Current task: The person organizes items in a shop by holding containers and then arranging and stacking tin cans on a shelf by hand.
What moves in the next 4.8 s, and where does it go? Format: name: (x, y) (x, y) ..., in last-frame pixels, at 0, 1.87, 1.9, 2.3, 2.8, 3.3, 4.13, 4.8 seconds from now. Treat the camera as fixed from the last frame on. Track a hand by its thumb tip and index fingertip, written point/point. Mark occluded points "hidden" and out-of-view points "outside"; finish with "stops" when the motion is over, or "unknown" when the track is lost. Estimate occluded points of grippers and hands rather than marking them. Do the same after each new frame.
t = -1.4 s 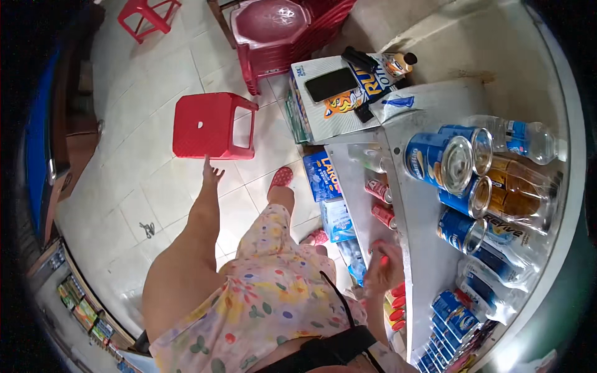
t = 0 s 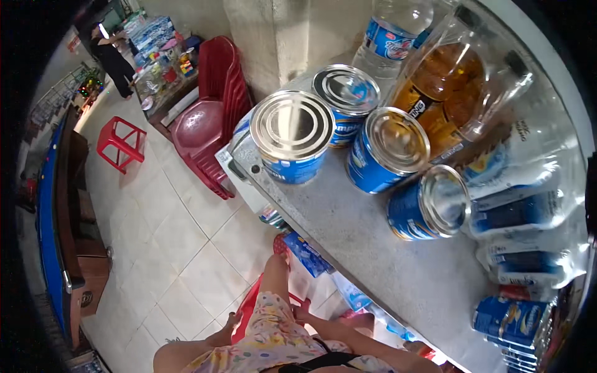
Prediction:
blue condensed milk can: (291, 138) (291, 138) (291, 138) (291, 138) (291, 138) (270, 112) (272, 107) (514, 263)
blue Hoan Hao milk can: (428, 203) (428, 203) (428, 203) (428, 203) (428, 203) (410, 162) (411, 179) (461, 261)
left hand: (243, 315)/(237, 318) (254, 311)/(252, 301) (253, 311)/(252, 301) (256, 306)/(252, 294) unknown

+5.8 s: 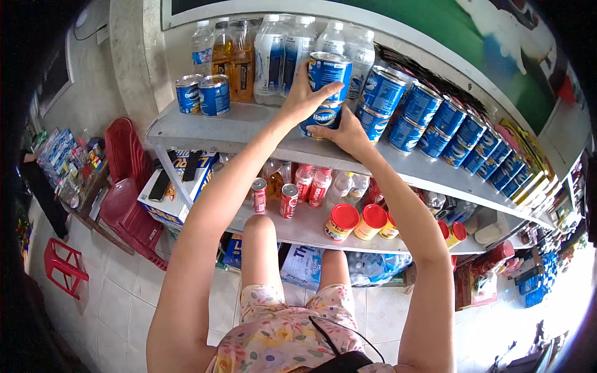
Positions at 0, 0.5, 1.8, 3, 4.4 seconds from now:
blue condensed milk can: (329, 76) (312, 50) (330, 78) stops
blue Completa milk can: (189, 94) (189, 94) (189, 94) (186, 97) (269, 71)
blue condensed milk can: (215, 95) (215, 95) (215, 95) (222, 103) (270, 112)
left hand: (342, 87)/(318, 64) (317, 78)/(306, 35) (338, 62)/(346, 34) (195, 88)/(186, 83) (278, 76)/(263, 57)
right hand: (309, 131)/(330, 104) (306, 131)/(330, 103) (320, 99)/(326, 91) (206, 112)/(235, 83) (281, 158)/(287, 149)

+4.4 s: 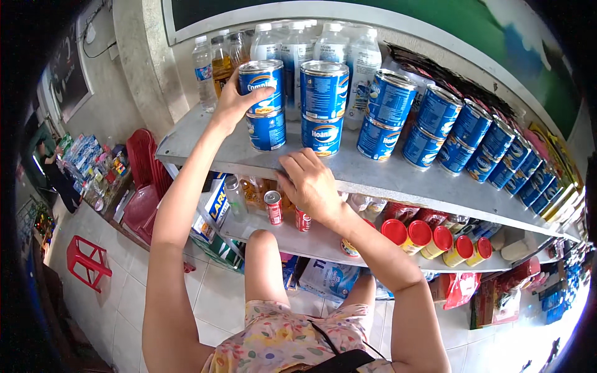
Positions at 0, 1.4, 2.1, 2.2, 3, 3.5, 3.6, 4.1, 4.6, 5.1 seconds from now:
blue condensed milk can: (324, 90) (324, 90) (324, 88) (327, 88) (328, 87) (325, 87) (321, 82) (236, 116) (234, 121) (231, 119)
blue Completa milk can: (261, 86) (239, 80) (242, 83) (243, 83) (200, 86) stops
blue condensed milk can: (267, 130) (267, 130) (248, 120) (248, 120) (205, 118) (206, 118) (205, 120) (205, 118) (205, 118) (202, 115)
left hand: (272, 91)/(260, 70) (263, 111)/(241, 93) (261, 118)/(236, 91) (262, 116)/(246, 91) (217, 116)/(205, 102) (216, 116)/(206, 102) (216, 117)/(206, 103) (216, 116)/(207, 105) (216, 114)/(208, 104) (204, 78)/(190, 65)
right hand: (281, 177)/(286, 168) (350, 132)/(375, 103) (305, 106)/(349, 74) (306, 109)/(342, 85) (307, 109)/(337, 96) (312, 95)/(348, 78) (307, 97)/(348, 72) (221, 131)/(255, 97) (230, 139)/(255, 87) (319, 140)/(352, 99)

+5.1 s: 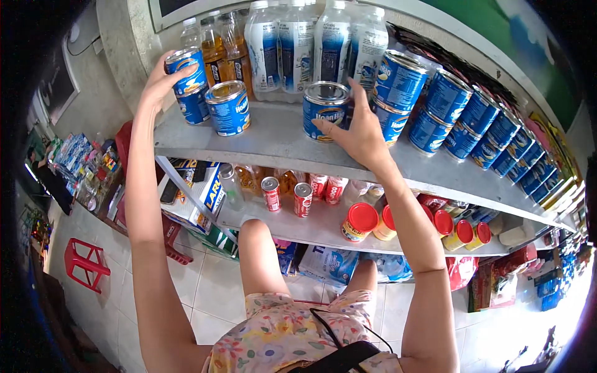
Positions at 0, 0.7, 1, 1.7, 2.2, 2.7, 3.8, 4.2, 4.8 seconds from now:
blue Completa milk can: (186, 71) (277, 100) (272, 107) (278, 104) (264, 102) stops
blue condensed milk can: (400, 80) (400, 80) (400, 80) (400, 80) (400, 80) (397, 77) (422, 147) stops
blue condensed milk can: (389, 122) (389, 122) (389, 122) (389, 122) (389, 122) (384, 123) (386, 114) (388, 108) (183, 129)
left hand: (193, 64)/(177, 51) (292, 117)/(276, 66) (284, 115)/(264, 80) (276, 106)/(282, 82) (260, 99)/(269, 77) (389, 146)/(367, 96) (393, 142)/(361, 87) (398, 129)/(371, 82) (199, 124)/(156, 111)
right hand: (321, 124)/(355, 81) (310, 126)/(354, 82) (313, 127)/(354, 83) (313, 130)/(348, 86) (336, 112)/(364, 81) (378, 79)/(423, 61) (405, 154)/(443, 127) (404, 159)/(446, 125) (410, 159)/(450, 126)

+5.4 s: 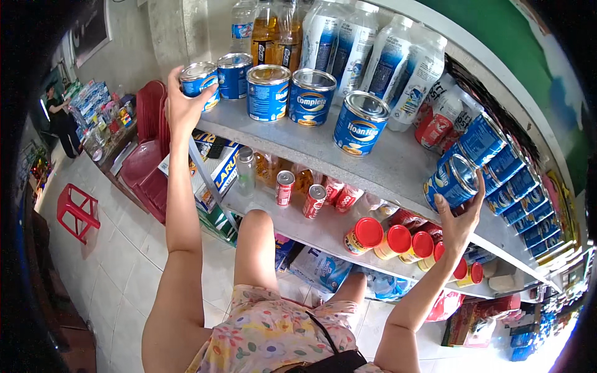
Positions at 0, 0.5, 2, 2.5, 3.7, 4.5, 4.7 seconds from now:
blue condensed milk can: (451, 183) (418, 147) (410, 130) (414, 128) stops
blue condensed milk can: (200, 86) (209, 77) (218, 81) stops
blue condensed milk can: (482, 139) (482, 139) (451, 178) (437, 175) stops
blue condensed milk can: (505, 163) (505, 163) (505, 163) (505, 163) (504, 216) (496, 208) (500, 208)
blue condensed milk can: (486, 183) (486, 183) (486, 183) (486, 183) (486, 183) (469, 169) (474, 171)
left hand: (214, 83)/(184, 68) (222, 80)/(191, 62) (413, 190)/(431, 152) (402, 178)/(426, 150) (412, 172)/(425, 149) (496, 187)/(487, 168) (486, 189)/(490, 170)
right hand: (435, 194)/(478, 171) (396, 159)/(451, 134) (427, 181)/(473, 166) (479, 186)/(503, 181) (492, 211)/(521, 208) (477, 209)/(511, 201) (482, 206)/(514, 204)

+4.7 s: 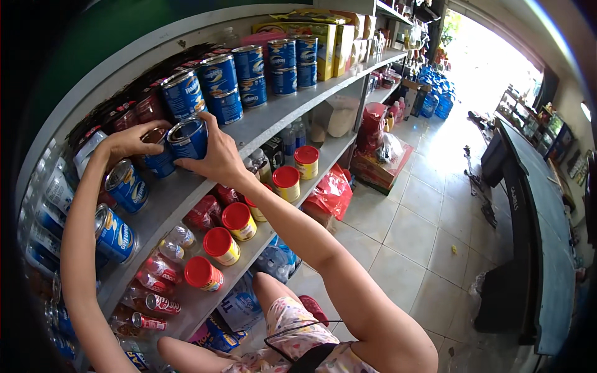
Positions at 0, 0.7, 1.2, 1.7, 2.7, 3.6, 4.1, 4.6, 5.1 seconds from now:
blue condensed milk can: (188, 141) (192, 137) (192, 140) (174, 153) stops
blue condensed milk can: (158, 153) (155, 177) (161, 177) (163, 180) (164, 178) (163, 180) (162, 177) (155, 182) (154, 185)
blue condensed milk can: (183, 94) (183, 94) (183, 94) (183, 94) (241, 111) (211, 129) stops
blue condensed milk can: (219, 75) (219, 75) (219, 75) (219, 75) (219, 75) (238, 76) (262, 54) (264, 99) (260, 101)
left hand: (167, 153)/(169, 128) (155, 187)/(156, 144) (161, 196)/(161, 142) (166, 194)/(158, 139) (172, 189)/(161, 158) (168, 193)/(157, 161) (167, 191)/(159, 142) (158, 198)/(151, 148) (156, 203)/(147, 152)
right hand: (182, 163)/(204, 111) (184, 158)/(208, 106) (190, 157)/(212, 108) (187, 101)/(214, 74) (238, 114)/(253, 80) (213, 75)/(236, 44) (242, 62)/(270, 25) (250, 106)/(271, 72) (238, 52)/(267, 32)

